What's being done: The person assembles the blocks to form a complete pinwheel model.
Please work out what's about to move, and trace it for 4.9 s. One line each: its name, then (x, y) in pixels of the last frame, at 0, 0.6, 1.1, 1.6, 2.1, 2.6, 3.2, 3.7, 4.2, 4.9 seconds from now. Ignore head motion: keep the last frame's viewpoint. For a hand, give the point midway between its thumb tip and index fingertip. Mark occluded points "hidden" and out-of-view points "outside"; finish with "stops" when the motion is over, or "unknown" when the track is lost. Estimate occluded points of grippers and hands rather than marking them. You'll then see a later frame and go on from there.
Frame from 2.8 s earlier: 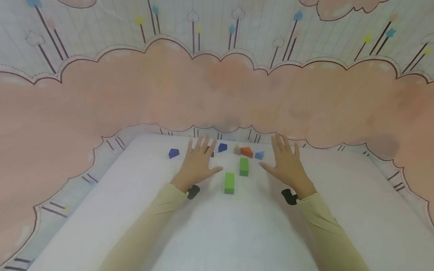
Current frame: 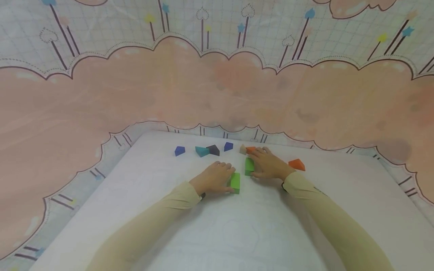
green rectangular block: (235, 183) (238, 186) (242, 191) (243, 193) (243, 196) (243, 197) (242, 202) stops
green rectangular block: (250, 166) (249, 168) (245, 171) (243, 176) (243, 177) (243, 178) (242, 182) stops
left hand: (230, 181) (232, 185) (236, 189) (235, 190) (235, 194) (234, 195) (235, 199) unknown
right hand: (244, 165) (243, 166) (241, 172) (239, 177) (238, 178) (238, 179) (237, 183) (237, 186) (242, 181) (262, 156)

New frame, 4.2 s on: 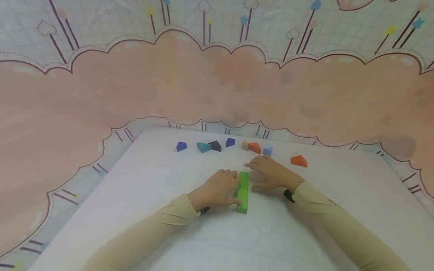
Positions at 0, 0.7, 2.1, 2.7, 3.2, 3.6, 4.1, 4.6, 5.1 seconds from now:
small light blue block: (268, 151) (268, 152) (248, 168) stops
right hand: (244, 177) (265, 152) (246, 168) (241, 170) stops

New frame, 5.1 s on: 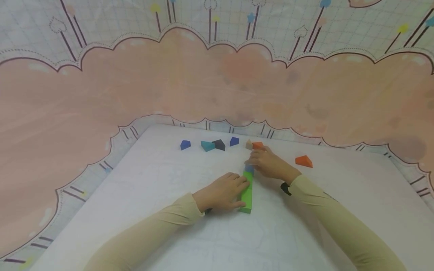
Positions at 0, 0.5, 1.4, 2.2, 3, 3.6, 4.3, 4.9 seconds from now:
orange trapezoid block: (304, 161) (304, 161) (304, 161) (304, 161) (304, 161) (304, 162) (300, 165) (273, 168)
right hand: (245, 167) (248, 168) (241, 169) (265, 157) (302, 161) (302, 164) (298, 165) (272, 167)

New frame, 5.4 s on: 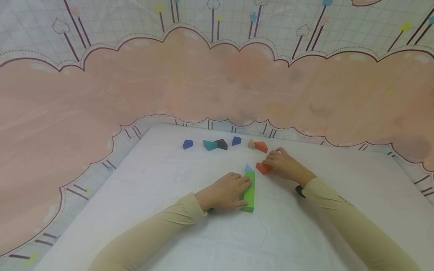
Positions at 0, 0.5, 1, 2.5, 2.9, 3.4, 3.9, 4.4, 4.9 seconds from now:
right hand: (262, 168) (255, 168) (252, 168) (246, 170) (246, 170) (259, 157) (251, 146) (246, 146) (246, 153)

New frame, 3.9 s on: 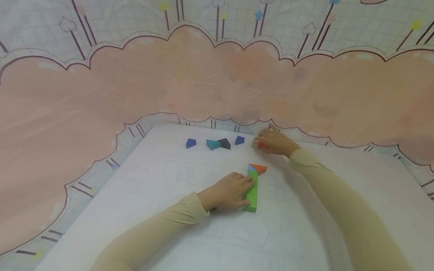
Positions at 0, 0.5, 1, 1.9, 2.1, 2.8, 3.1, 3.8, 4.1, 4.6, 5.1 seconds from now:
small tan wooden block: (254, 143) (254, 143) (253, 149) (253, 158) stops
right hand: (254, 145) (249, 145) (249, 152) (251, 158) (253, 159) (250, 160) (249, 159) (247, 162) (247, 162) (246, 162) (258, 146)

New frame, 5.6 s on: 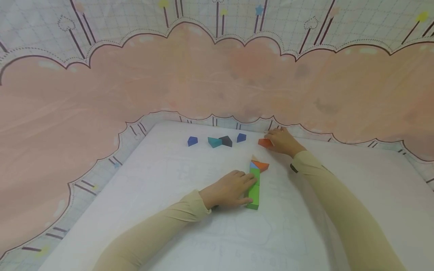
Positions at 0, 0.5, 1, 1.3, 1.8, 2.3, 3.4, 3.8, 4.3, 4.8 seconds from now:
orange trapezoid block: (265, 142) (265, 146) (259, 150) (255, 151) (254, 150) (252, 151) (253, 150) (256, 149) (261, 153) (261, 153)
right hand: (261, 143) (260, 145) (255, 147) (251, 148) (250, 150) (245, 150) (247, 149) (249, 149) (247, 160) (248, 160)

